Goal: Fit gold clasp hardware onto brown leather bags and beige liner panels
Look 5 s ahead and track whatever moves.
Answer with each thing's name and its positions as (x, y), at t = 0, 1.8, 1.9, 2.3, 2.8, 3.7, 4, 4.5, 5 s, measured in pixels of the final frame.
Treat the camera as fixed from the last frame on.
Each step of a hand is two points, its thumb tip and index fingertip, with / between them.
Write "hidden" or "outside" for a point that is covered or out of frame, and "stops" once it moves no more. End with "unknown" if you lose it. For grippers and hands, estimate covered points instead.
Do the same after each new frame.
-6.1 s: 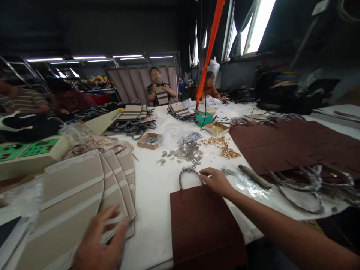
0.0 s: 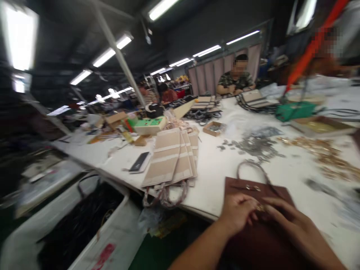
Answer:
brown leather bag with beige lining: (262, 225) (259, 220) (259, 218) (259, 212) (257, 206) stops
gold turn-lock clasp: (260, 208) (265, 199) (264, 199) (265, 197) (262, 181) (258, 183) stops
left hand: (260, 203)/(260, 208) (236, 178)/(229, 172) unknown
right hand: (265, 208)/(261, 206) (264, 201)/(263, 201) (265, 202)/(263, 201) (266, 197)/(264, 196) (263, 184)/(257, 181) (262, 187)/(254, 180) (261, 187)/(256, 186) (262, 187)/(258, 186) (258, 187)/(256, 188)

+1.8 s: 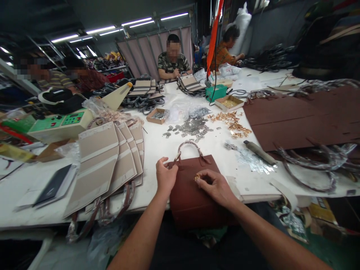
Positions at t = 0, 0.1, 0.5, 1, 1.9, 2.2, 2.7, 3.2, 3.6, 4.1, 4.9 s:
brown leather bag with beige lining: (198, 194) (197, 193) (195, 189) (194, 183) (192, 184) stops
gold turn-lock clasp: (197, 177) (197, 177) (198, 175) (197, 162) (196, 163) stops
right hand: (197, 179)/(197, 178) (197, 179)/(197, 178) (197, 175)/(197, 174) (197, 163)/(193, 162) (197, 165)/(192, 162) (197, 165)/(194, 165) stops

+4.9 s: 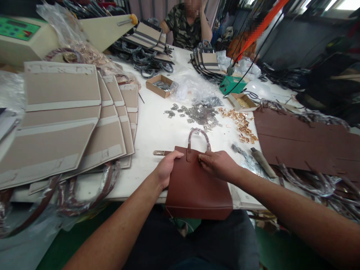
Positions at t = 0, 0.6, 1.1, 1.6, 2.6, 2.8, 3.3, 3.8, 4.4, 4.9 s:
brown leather bag with beige lining: (198, 184) (198, 185) (198, 184) (198, 188) (197, 187) (197, 185) (204, 183) (209, 188) (208, 192) (202, 194)
gold turn-lock clasp: (200, 158) (199, 160) (200, 159) (201, 161) (206, 159) (207, 158) (210, 161) stops
small gold strap loop: hidden hidden hidden hidden hidden hidden hidden (244, 134) (189, 169) (192, 164)
left hand: (184, 156)/(195, 157) (184, 157)/(195, 157) (183, 157)/(195, 156) (185, 158)/(193, 157) (190, 160)/(193, 158) (190, 159)/(192, 157) (190, 155)/(188, 152) (185, 155)/(189, 157) (182, 158)/(185, 166) (181, 159)/(184, 170)
right hand: (203, 162)/(202, 162) (205, 164)/(199, 160) (204, 164)/(198, 160) (202, 172)/(198, 159) (201, 174)/(198, 159) (202, 173)/(198, 157) (240, 146)/(235, 141) (245, 138)/(244, 140) (193, 172)/(192, 175) (190, 170)/(191, 176)

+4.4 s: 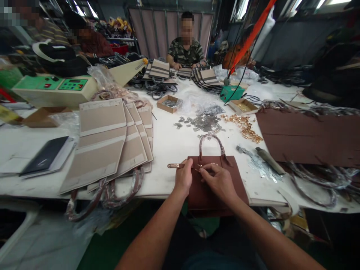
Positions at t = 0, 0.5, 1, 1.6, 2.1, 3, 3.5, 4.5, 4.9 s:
brown leather bag with beige lining: (215, 186) (210, 187) (207, 187) (208, 188) (213, 187) (204, 179) (211, 182) (206, 183) (205, 182)
small gold strap loop: (197, 169) (200, 164) (198, 165) (197, 164) (196, 162) (184, 173) stops
small gold strap loop: hidden hidden hidden hidden hidden (242, 129) (237, 134) (216, 156) (223, 157)
left hand: (191, 159)/(194, 166) (190, 160)/(193, 169) (190, 160)/(193, 170) (192, 161)/(198, 168) (192, 157)/(196, 160) (182, 150)/(181, 154) (207, 151)/(210, 143) (211, 152)/(206, 155) (214, 159)/(208, 159)
right hand: (201, 170)/(200, 172) (198, 168)/(200, 173) (196, 168)/(197, 166) (197, 166)/(196, 165) (200, 165)/(197, 161) (242, 137)/(239, 136) (237, 139)/(233, 135) (219, 157)/(216, 154) (224, 156)/(222, 156)

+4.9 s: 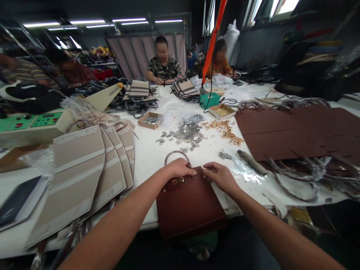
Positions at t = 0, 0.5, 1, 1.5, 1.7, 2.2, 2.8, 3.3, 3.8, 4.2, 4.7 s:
brown leather bag with beige lining: (188, 202) (190, 207) (190, 207) (190, 208) (190, 207) (189, 209) (191, 223) outside hidden hidden outside
gold turn-lock clasp: (181, 181) (181, 181) (181, 181) (181, 181) (181, 181) (181, 181) (178, 205) hidden hidden hidden hidden
small gold strap loop: (165, 190) (165, 190) (165, 190) (165, 190) (165, 190) (165, 190) (153, 244) hidden hidden hidden hidden
small gold strap loop: (203, 171) (203, 176) (200, 176) (199, 178) (199, 176) (196, 173) hidden hidden hidden hidden hidden
left hand: (195, 175)/(191, 175) (196, 178)/(195, 179) (196, 178)/(193, 179) (195, 178)/(194, 178) (194, 179)/(195, 179) (193, 180)/(194, 179) (199, 196)/(198, 191) outside unknown
right hand: (203, 171)/(203, 169) (205, 178)/(201, 174) (202, 179)/(198, 177) (201, 180)/(198, 178) (201, 180)/(199, 178) (198, 178)/(196, 173) (204, 195)/(202, 182) outside unknown

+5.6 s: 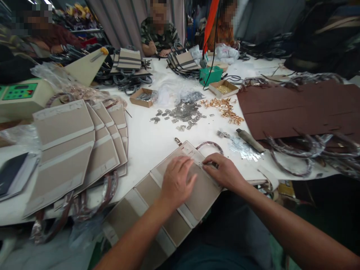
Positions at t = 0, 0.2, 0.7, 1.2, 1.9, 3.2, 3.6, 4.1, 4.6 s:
brown leather bag with beige lining: (166, 199) (169, 208) (171, 217) (169, 219) (172, 211) (165, 210) stops
left hand: (193, 173)/(194, 159) (197, 185)/(197, 172) (198, 196)/(204, 184) (168, 188)/(164, 179) (202, 206)/(201, 190) (207, 204)/(210, 193) (209, 200)/(211, 190) (210, 198)/(208, 190) (206, 198)/(207, 189)
right hand: (206, 165)/(203, 164) (205, 176)/(200, 174) (209, 194)/(205, 191) (211, 194)/(208, 194) (211, 183)/(208, 182) (216, 193)/(210, 182) (216, 193)/(210, 183) (213, 194)/(214, 198) (214, 193)/(216, 198)

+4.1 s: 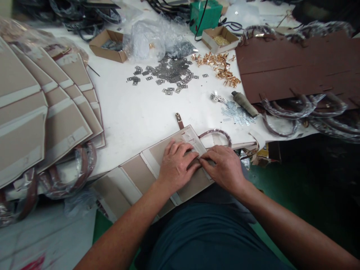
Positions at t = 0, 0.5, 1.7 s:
right hand: (203, 158)/(204, 161) (204, 158)/(206, 161) (200, 152)/(200, 155)

